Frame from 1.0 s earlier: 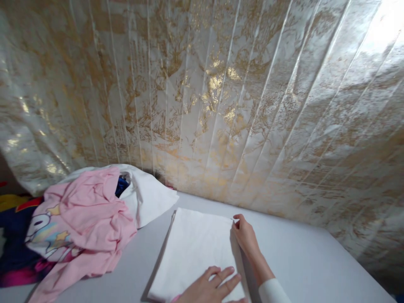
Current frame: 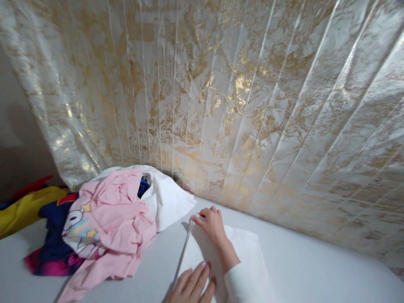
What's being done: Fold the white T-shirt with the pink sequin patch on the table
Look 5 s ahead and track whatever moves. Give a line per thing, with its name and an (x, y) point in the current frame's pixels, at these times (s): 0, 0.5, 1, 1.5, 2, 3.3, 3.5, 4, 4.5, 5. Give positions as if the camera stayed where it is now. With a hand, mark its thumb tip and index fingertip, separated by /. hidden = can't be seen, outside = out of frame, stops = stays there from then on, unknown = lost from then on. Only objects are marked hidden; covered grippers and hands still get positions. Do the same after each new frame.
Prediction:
white T-shirt with pink sequin patch: (221, 265) (219, 271) (219, 268) (219, 267) (250, 272) (254, 280) (254, 283) (255, 279) (250, 279) (245, 282)
left hand: (206, 292)/(212, 281) (209, 301)/(213, 282) outside/(211, 278) (209, 300)/(214, 282) (230, 284)/(234, 273) outside/(217, 261) (211, 291)/(217, 267) (243, 288)/(238, 255) (238, 270)/(226, 238) (233, 251)/(229, 229)
right hand: (194, 216)/(197, 221) (198, 214)/(198, 223) (195, 217)/(192, 217) (200, 213)/(201, 218) (229, 220)/(235, 230) (224, 218)/(222, 220) (224, 220)/(222, 222) (243, 240)/(234, 227) (239, 261)/(240, 241) (250, 247)/(253, 233)

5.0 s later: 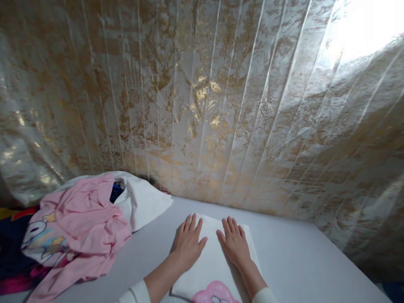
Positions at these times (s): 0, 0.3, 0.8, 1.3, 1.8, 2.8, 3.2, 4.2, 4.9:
left hand: (204, 237)/(201, 220) (205, 250)/(207, 230) (213, 261)/(212, 237) (196, 261)/(198, 238) (194, 294)/(206, 264) (205, 292)/(204, 291) (203, 286)/(204, 291) (204, 287)/(202, 290) (201, 281)/(202, 292)
right hand: (219, 231)/(223, 220) (232, 243)/(233, 228) (230, 251)/(235, 235) (243, 242)/(246, 230) (214, 275)/(219, 249) (216, 292)/(213, 290) (217, 282)/(213, 288) (209, 283)/(207, 289) (206, 292)/(205, 291)

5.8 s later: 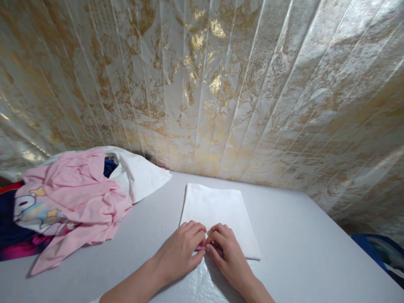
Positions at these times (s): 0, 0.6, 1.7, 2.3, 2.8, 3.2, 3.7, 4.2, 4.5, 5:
left hand: (202, 249)/(203, 250) (203, 247)/(203, 249) (207, 248)/(208, 248) (206, 242)/(208, 247) (217, 251)/(218, 248) (219, 247)/(219, 248) (217, 252)/(220, 250) (219, 251)/(221, 251) (219, 250)/(219, 251) (219, 247)/(219, 249)
right hand: (208, 244)/(207, 248) (208, 249)/(207, 249) (219, 243)/(214, 246) (218, 250)/(215, 249) (222, 244)/(220, 248) (225, 256)/(222, 252) (224, 249)/(222, 251) (224, 246)/(224, 251) (225, 257)/(222, 250) (226, 253)/(221, 251)

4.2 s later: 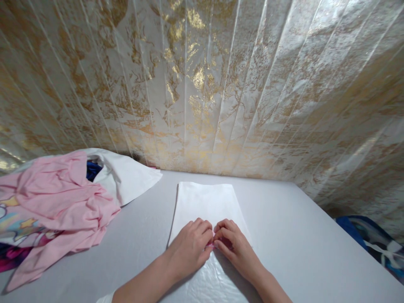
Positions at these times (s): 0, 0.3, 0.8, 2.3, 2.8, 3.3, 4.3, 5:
left hand: (211, 245)/(212, 246) (211, 244)/(210, 245) (210, 241)/(210, 244) (217, 238)/(218, 243) (218, 237)/(218, 242) (217, 239)/(218, 237) (219, 237)/(220, 238) (224, 236)/(225, 237)
right hand: (215, 240)/(215, 245) (217, 251)/(213, 244) (217, 246)/(213, 246) (224, 247)/(221, 248) (223, 249)/(222, 248) (221, 236)/(220, 239) (226, 234)/(224, 238) (229, 242)/(230, 243)

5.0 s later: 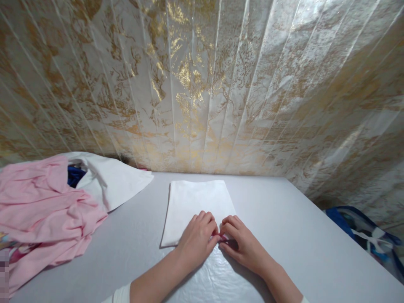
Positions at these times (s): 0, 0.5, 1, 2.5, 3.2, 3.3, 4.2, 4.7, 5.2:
left hand: (217, 236)/(217, 238) (216, 234)/(216, 237) (216, 233)/(218, 237) (201, 235)/(209, 228) (200, 237)/(203, 225) (199, 235)/(203, 226) (183, 228)/(191, 221) stops
right hand: (222, 242)/(223, 242) (220, 237)/(220, 241) (223, 234)/(223, 238) (220, 227)/(217, 214) (206, 240)/(208, 214) (208, 233)/(209, 213) (195, 238)/(197, 210) (189, 236)/(191, 211) (191, 242)/(193, 208)

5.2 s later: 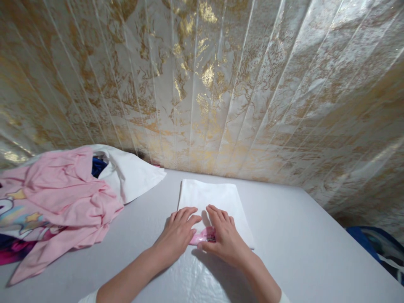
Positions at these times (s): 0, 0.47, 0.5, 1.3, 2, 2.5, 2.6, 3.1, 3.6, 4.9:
left hand: (191, 230)/(202, 221) (191, 229)/(201, 222) (192, 229)/(201, 222) (197, 238)/(205, 229) (193, 241)/(205, 230) (192, 238)/(201, 225) (192, 238)/(201, 225) (191, 235)/(201, 225) (192, 264)/(206, 240) (191, 269)/(204, 237)
right hand: (202, 243)/(204, 210) (208, 232)/(205, 211) (208, 233)/(205, 211) (207, 232)/(205, 212) (207, 232)/(205, 211) (199, 242)/(204, 213) (204, 237)/(205, 211) (205, 230)/(206, 210) (206, 238)/(205, 214) (215, 233)/(216, 210)

